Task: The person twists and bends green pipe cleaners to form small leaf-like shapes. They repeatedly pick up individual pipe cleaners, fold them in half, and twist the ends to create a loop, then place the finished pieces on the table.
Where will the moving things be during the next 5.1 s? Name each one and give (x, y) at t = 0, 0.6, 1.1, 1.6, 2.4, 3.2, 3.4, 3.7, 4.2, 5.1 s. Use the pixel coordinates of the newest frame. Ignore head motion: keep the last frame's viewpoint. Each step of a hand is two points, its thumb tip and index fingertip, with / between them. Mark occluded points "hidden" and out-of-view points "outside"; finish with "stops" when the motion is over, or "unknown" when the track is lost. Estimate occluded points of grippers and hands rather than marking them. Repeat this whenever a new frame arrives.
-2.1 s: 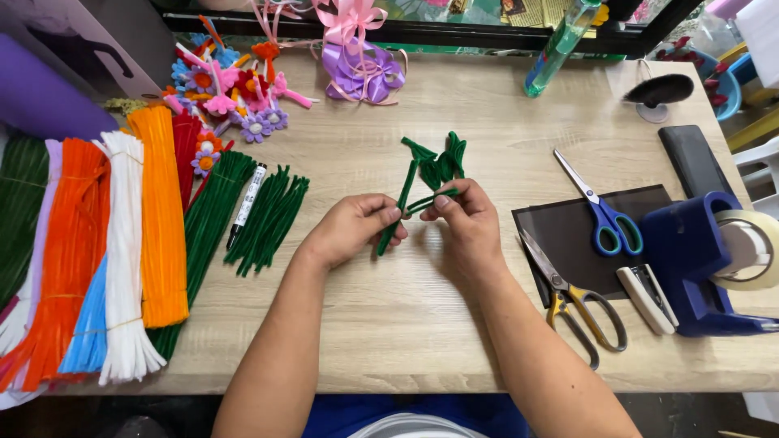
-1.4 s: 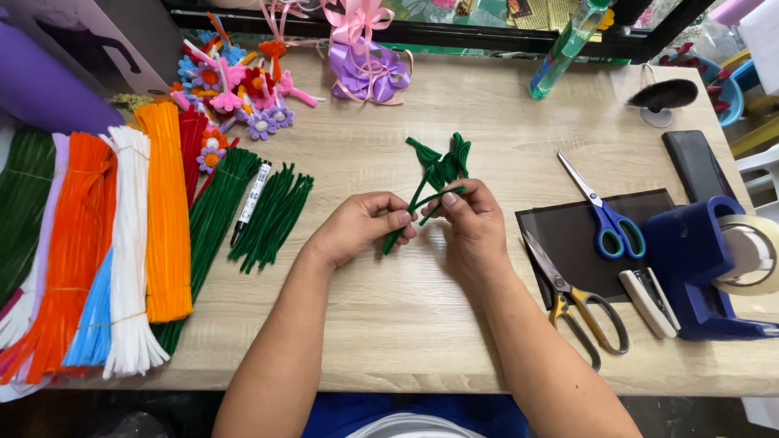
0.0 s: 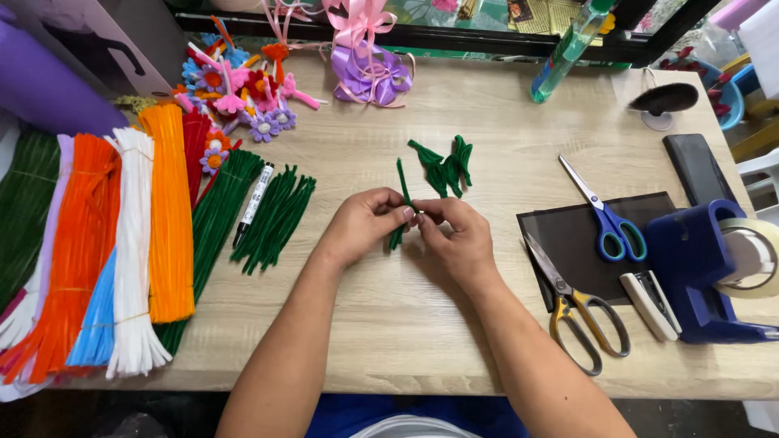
green pipe cleaner leaf: (405, 209) (408, 217) (408, 213) (402, 225) (402, 221) (409, 212) (406, 211) (408, 216) (409, 210) (402, 200)
left hand: (415, 214)/(414, 209) (410, 218)/(408, 207) (403, 215)/(404, 202) (401, 225)/(405, 212) (399, 223)/(400, 210) (404, 218)/(401, 205) (403, 217)/(401, 208) (407, 222)/(406, 211) (402, 209)/(400, 205) (404, 192)/(401, 195)
right hand: (416, 217)/(416, 201) (419, 217)/(416, 212) (406, 228)/(405, 223) (415, 230)/(402, 242) (412, 227)/(403, 243) (407, 223)/(402, 231) (410, 222)/(406, 217) (419, 216)/(414, 219) (409, 225)/(408, 224) (411, 220)/(405, 225)

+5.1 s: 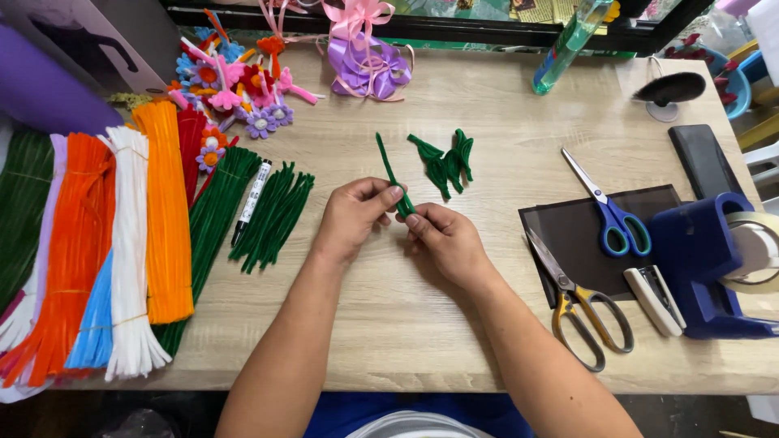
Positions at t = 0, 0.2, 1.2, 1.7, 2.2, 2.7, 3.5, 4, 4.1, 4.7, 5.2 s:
green pipe cleaner leaf: (400, 197) (401, 196) (404, 195) (405, 195) (406, 195) (402, 192) (421, 232) (415, 234) (409, 234) (411, 223) (409, 205)
left hand: (402, 189)/(399, 192) (405, 183)/(401, 185) (402, 183)/(402, 184) (405, 181)/(408, 179) (406, 181)/(409, 178) (404, 183)/(405, 181) (431, 231)/(429, 226) (425, 227)/(422, 224) (420, 229)/(417, 228) (410, 232)/(408, 230) (405, 216)/(405, 214)
right hand: (409, 217)/(404, 222) (410, 214)/(400, 221) (414, 214)/(402, 226) (415, 213)/(404, 226) (415, 213)/(404, 224) (409, 216)/(399, 222) (430, 226)/(432, 218) (426, 229)/(428, 217) (425, 230)/(424, 219) (414, 225)/(420, 219) (436, 206)/(429, 204)

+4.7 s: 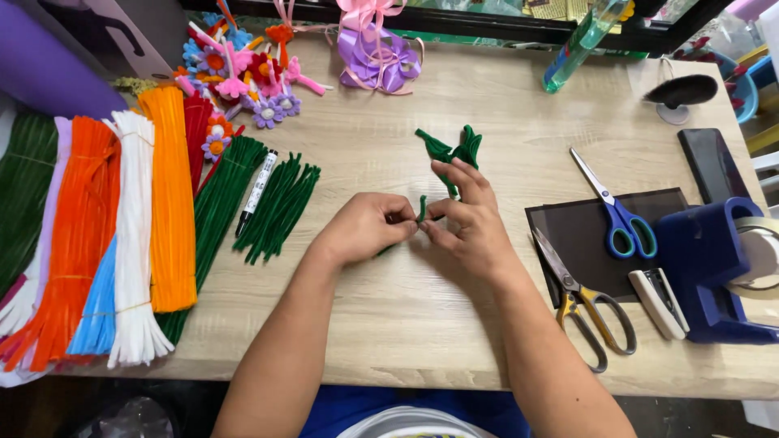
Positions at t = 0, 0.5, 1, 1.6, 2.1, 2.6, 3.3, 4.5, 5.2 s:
green pipe cleaner leaf: (419, 219) (417, 201) (415, 230) (426, 219) (431, 216) (433, 205) (442, 204) (429, 232) (432, 217)
left hand: (417, 229)/(416, 226) (413, 212)/(413, 210) (422, 236)/(421, 231) (418, 231)/(417, 228) (426, 227)/(421, 222) (427, 214)/(431, 219) (436, 211)/(421, 229) (424, 228)/(432, 222) (423, 221)/(428, 218)
right hand: (422, 222)/(429, 215) (445, 203)/(438, 201) (423, 232)/(419, 218) (427, 232)/(433, 224) (437, 224)/(436, 221) (443, 207)/(444, 198) (460, 198)/(458, 197) (440, 225)/(447, 218) (458, 196)/(456, 189)

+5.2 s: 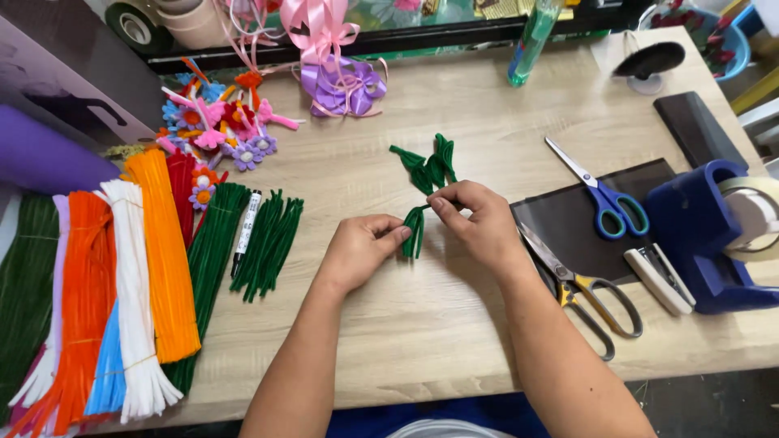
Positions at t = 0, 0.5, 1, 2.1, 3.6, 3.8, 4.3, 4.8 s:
green pipe cleaner leaf: (414, 227) (408, 214) (408, 209) (401, 207) (390, 204) stops
left hand: (406, 232)/(411, 229) (405, 217)/(409, 215) (404, 216)/(405, 214) (404, 216)/(403, 221) (407, 207)/(402, 214) (411, 203)/(403, 213) (414, 207)/(408, 216) (408, 210)/(405, 222)
right hand: (434, 203)/(432, 197) (419, 216)/(416, 211) (419, 217)/(415, 207) (414, 217)/(408, 199) (397, 224)/(394, 223) (400, 225)/(398, 224) (394, 224)/(391, 237) (395, 228)/(391, 240)

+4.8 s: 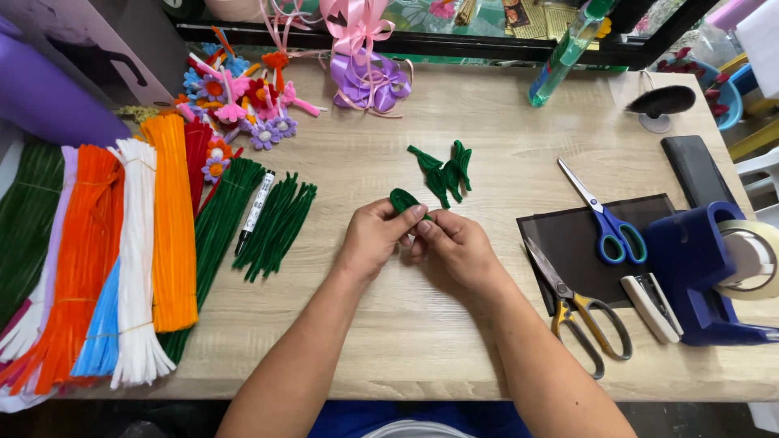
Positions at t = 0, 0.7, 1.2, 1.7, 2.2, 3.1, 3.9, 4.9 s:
green pipe cleaner leaf: (407, 204) (427, 197) (419, 197) (417, 196) (416, 194) (393, 222) (397, 237) (404, 219)
left hand: (426, 212)/(421, 223) (384, 185)/(417, 207) (400, 201)/(445, 194) (401, 199)/(443, 182) (410, 205)/(444, 179) (410, 228)/(410, 214) (396, 237)/(392, 257) (401, 221)/(401, 230)
right hand: (411, 227)/(405, 239) (436, 212)/(427, 222) (429, 218)/(424, 225) (420, 221)/(438, 198) (430, 214)/(437, 203) (418, 224)/(417, 217) (409, 240)/(406, 231) (424, 223)/(425, 215)

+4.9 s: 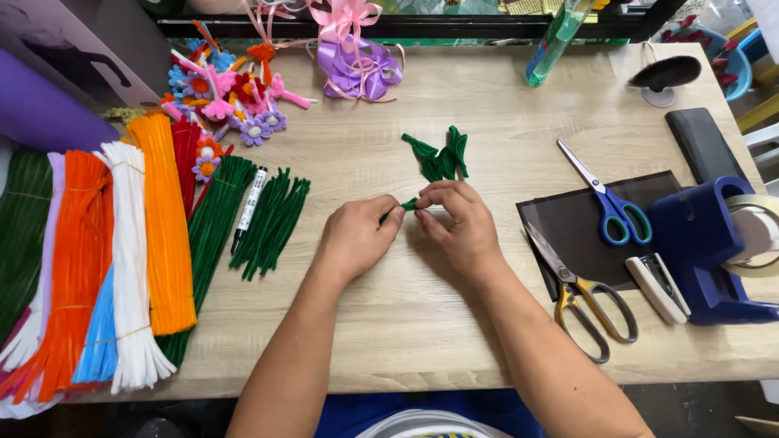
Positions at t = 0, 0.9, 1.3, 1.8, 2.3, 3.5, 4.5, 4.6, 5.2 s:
green pipe cleaner leaf: (400, 209) (402, 203) (405, 207) (403, 224) (405, 222) (405, 241) (403, 234) (404, 235) (389, 242)
left hand: (397, 211)/(398, 221) (398, 206)/(400, 212) (401, 210)/(404, 217) (401, 229)/(394, 246) (410, 229)/(399, 242) (402, 238)/(399, 254) (396, 235)/(393, 250) (399, 236)/(397, 251) (402, 230)/(402, 245)
right hand: (421, 212)/(421, 204) (416, 215)/(419, 194) (419, 210)/(417, 202) (413, 228)/(414, 221) (418, 222)/(418, 214) (409, 243)/(411, 235) (407, 246)/(405, 225) (407, 244)/(406, 227) (401, 236)/(402, 232)

